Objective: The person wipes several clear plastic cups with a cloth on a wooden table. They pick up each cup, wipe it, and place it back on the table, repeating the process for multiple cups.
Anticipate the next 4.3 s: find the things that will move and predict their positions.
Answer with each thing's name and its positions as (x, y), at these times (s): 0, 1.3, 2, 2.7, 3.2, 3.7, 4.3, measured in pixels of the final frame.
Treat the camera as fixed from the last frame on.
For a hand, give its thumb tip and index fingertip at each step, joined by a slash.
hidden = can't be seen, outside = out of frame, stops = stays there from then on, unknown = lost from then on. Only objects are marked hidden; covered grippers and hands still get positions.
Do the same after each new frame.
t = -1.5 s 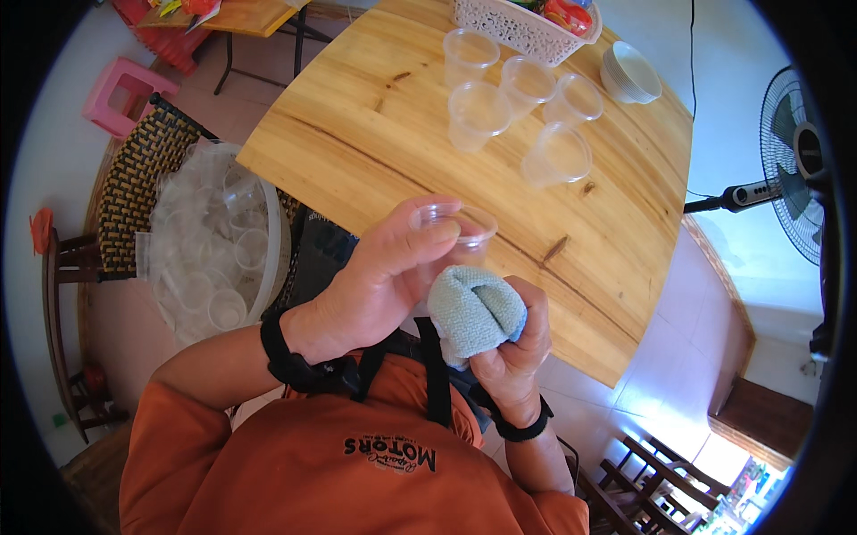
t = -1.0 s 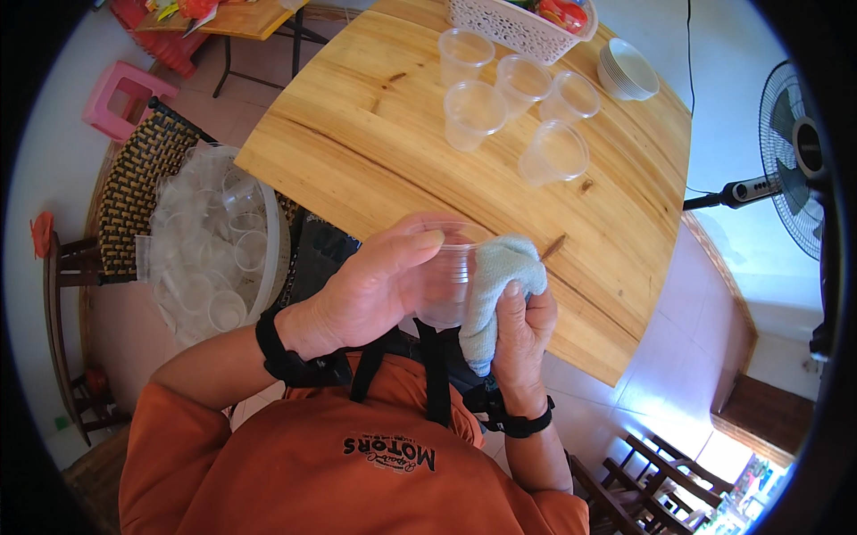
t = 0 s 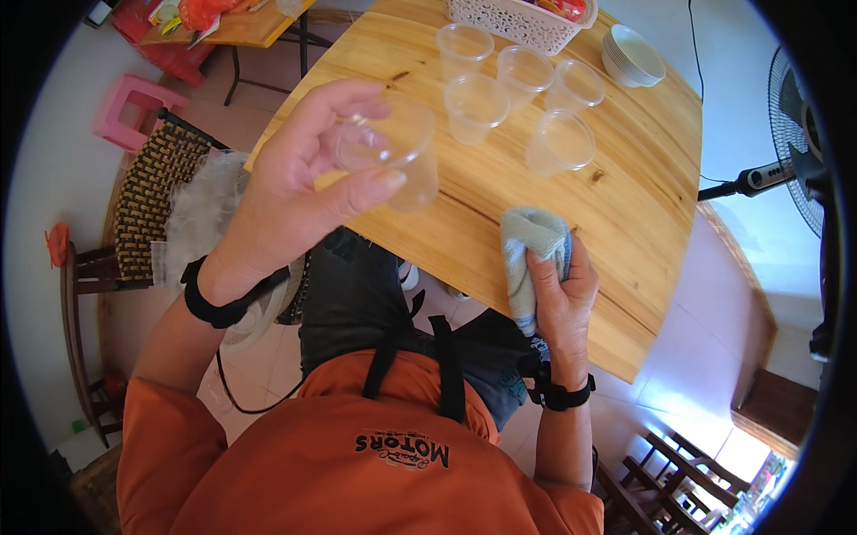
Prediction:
clear plastic cup: (392, 154) (465, 39) (464, 48) stops
left hand: (387, 175)/(381, 96) (483, 32)/outside (386, 25)/(387, 11) (185, 188)/(177, 177) (194, 213)/(186, 191) (226, 172)/(222, 159) (196, 165)/(177, 171)
right hand: (533, 248)/(537, 232) (515, 258)/(532, 242) (522, 260)/(539, 239) stops

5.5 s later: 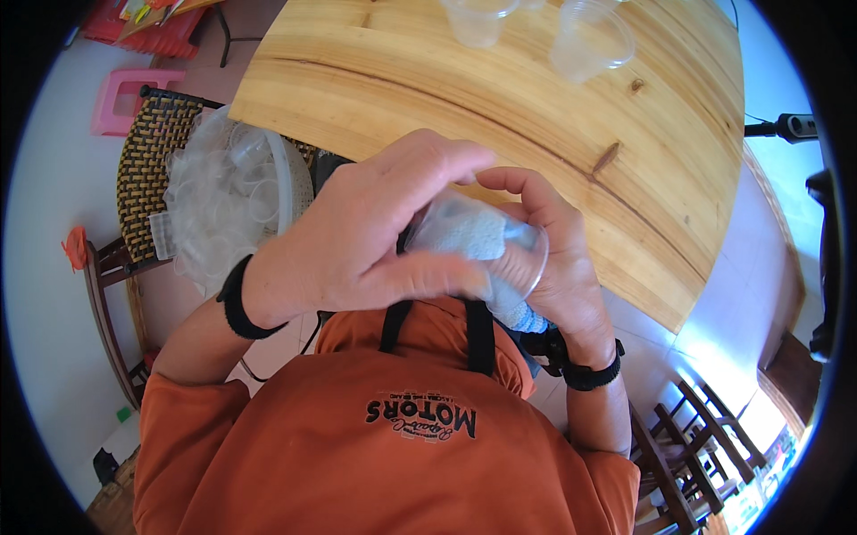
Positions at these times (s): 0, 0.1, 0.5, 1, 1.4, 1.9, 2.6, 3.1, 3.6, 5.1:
light blue cloth: (479, 251) (481, 250) (482, 252) (483, 258) (483, 255) (590, 251) (516, 222) (568, 249) (532, 239) (501, 264)
clear plastic cup: (482, 245) (488, 244) (487, 246) (488, 262) (490, 251) (469, 216) (486, 304) (437, 114) (454, 137) (497, 249)
left hand: (482, 259)/(494, 163) (480, 216)/(484, 179) (472, 206)/(472, 203) (465, 230)/(460, 223) (491, 263)/(479, 200) (442, 228)/(447, 165) (431, 295)/(482, 216) (371, 130)/(414, 104) (379, 130)/(427, 114) (477, 270)/(503, 181)
right hand: (461, 249)/(479, 181) (462, 245)/(489, 175) (466, 241)/(487, 178) (460, 276)/(498, 190) (459, 265)/(478, 191) (579, 255)/(584, 212) (515, 206)/(493, 201) (557, 259)/(555, 215) (539, 248)/(550, 211) (476, 259)/(477, 209)

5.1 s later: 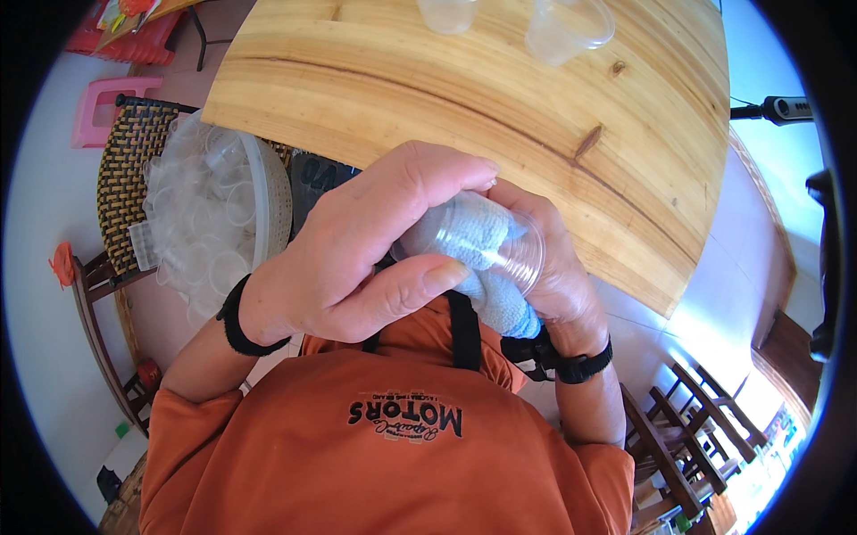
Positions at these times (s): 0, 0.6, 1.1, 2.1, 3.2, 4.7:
light blue cloth: (482, 257) (470, 253) (487, 278) (451, 243) (538, 195) (537, 182)
clear plastic cup: (475, 242) (474, 242) (457, 266) (436, 133) outside outside
left hand: (455, 265)/(480, 169) (458, 253)/(465, 186) (451, 300)/(460, 232) (401, 120)/(423, 63) (280, 80)/outside outside
right hand: (456, 253)/(455, 201) (454, 267)/(450, 189) (453, 258)/(464, 181) (457, 273)/(479, 216) (536, 193)/(533, 164) (537, 184)/(551, 163)

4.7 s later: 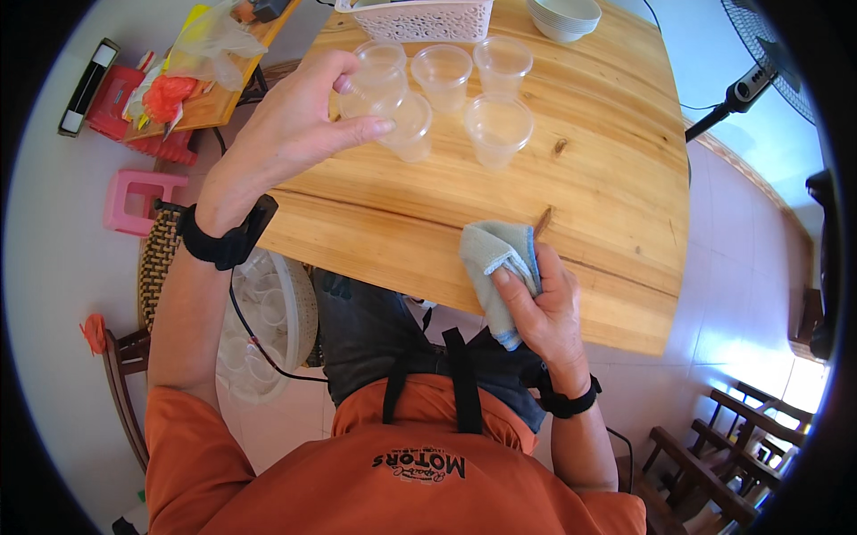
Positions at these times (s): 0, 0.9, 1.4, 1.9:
clear plastic cup: (375, 96) (401, 123) stops
left hand: (381, 128)/(353, 74) (387, 146)/(364, 95) (206, 163)/(201, 165) (183, 276)/(178, 284)
right hand: (496, 273)/(509, 252) (496, 273)/(508, 249) (512, 275)/(517, 249) (518, 272)/(525, 246)

